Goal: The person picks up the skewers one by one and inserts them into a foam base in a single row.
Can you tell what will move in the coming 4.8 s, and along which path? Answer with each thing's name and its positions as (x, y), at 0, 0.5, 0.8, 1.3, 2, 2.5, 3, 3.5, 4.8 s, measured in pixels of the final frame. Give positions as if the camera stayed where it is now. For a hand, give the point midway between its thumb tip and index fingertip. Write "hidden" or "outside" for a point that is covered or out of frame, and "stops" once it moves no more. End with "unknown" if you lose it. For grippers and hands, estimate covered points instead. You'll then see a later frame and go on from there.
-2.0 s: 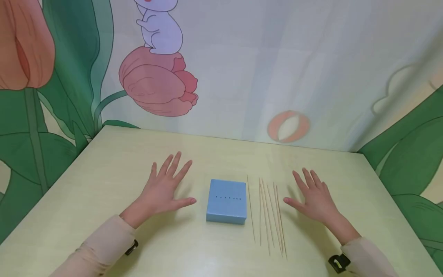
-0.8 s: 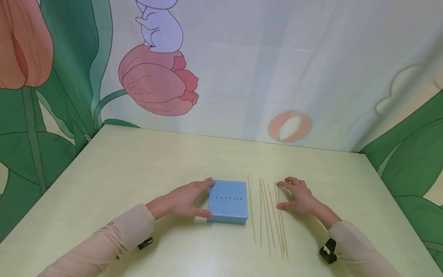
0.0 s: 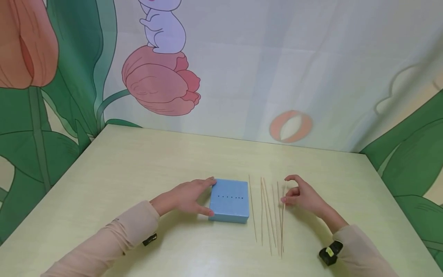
thin bamboo skewer: (283, 219) (282, 211) (279, 200) (274, 187) (257, 168) (246, 165) (232, 167) (226, 171) (222, 175)
right hand: (278, 185) (278, 175) (277, 168) (273, 166) (258, 157) (246, 157) (232, 159) (226, 162) (242, 177)

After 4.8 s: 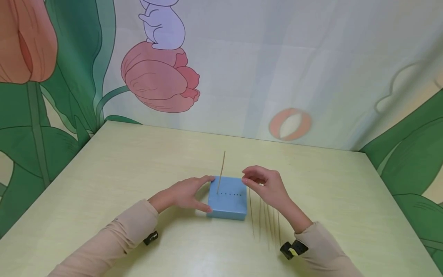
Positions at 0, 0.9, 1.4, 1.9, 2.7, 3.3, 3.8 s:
thin bamboo skewer: (278, 215) (278, 215) (278, 215) (279, 213) (278, 214) (282, 212) (282, 202)
right hand: (240, 174) (270, 187) (272, 185) (272, 184) (273, 186) (279, 180) (279, 169)

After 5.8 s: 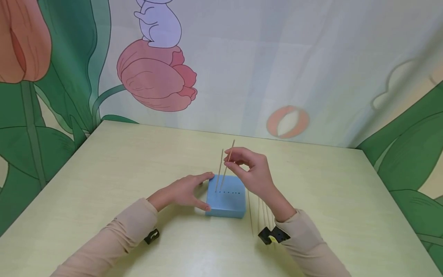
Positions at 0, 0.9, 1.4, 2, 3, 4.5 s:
right hand: (225, 158) (225, 160) (222, 165) (221, 168) (258, 184) (267, 186)

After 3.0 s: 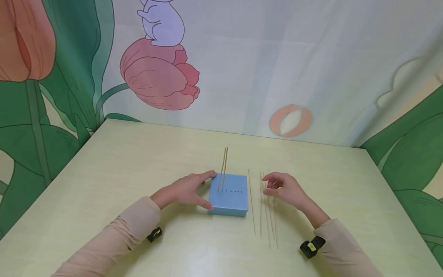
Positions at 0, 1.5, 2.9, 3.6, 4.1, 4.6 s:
thin bamboo skewer: (274, 214) (276, 214) (270, 155) (243, 157) (235, 164) (230, 170)
right hand: (260, 183) (269, 185) (265, 151) (243, 151) (233, 157) (230, 161)

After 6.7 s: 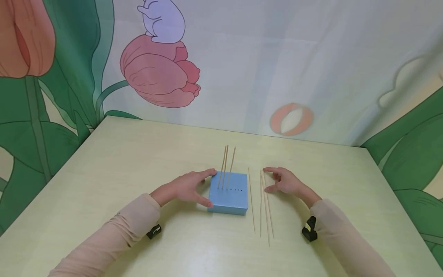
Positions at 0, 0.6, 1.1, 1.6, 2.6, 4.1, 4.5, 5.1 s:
thin bamboo skewer: (269, 204) (270, 205) (271, 201) (274, 187) (265, 163) (238, 164) (236, 169) (236, 168)
right hand: (261, 176) (262, 178) (268, 169) (271, 163) (263, 151) (236, 158) (233, 163) (245, 165)

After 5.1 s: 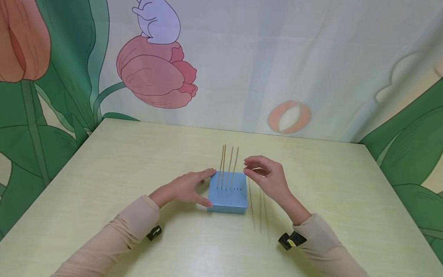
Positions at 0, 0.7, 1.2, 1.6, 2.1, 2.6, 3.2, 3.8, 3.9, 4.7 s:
thin bamboo skewer: (265, 208) (265, 208) (265, 208) (266, 209) (267, 209) (268, 204) (269, 175) (262, 155) (260, 152) (242, 162)
right hand: (243, 164) (257, 172) (259, 179) (258, 180) (259, 181) (265, 173) (267, 156) (258, 147) (255, 147) (238, 157)

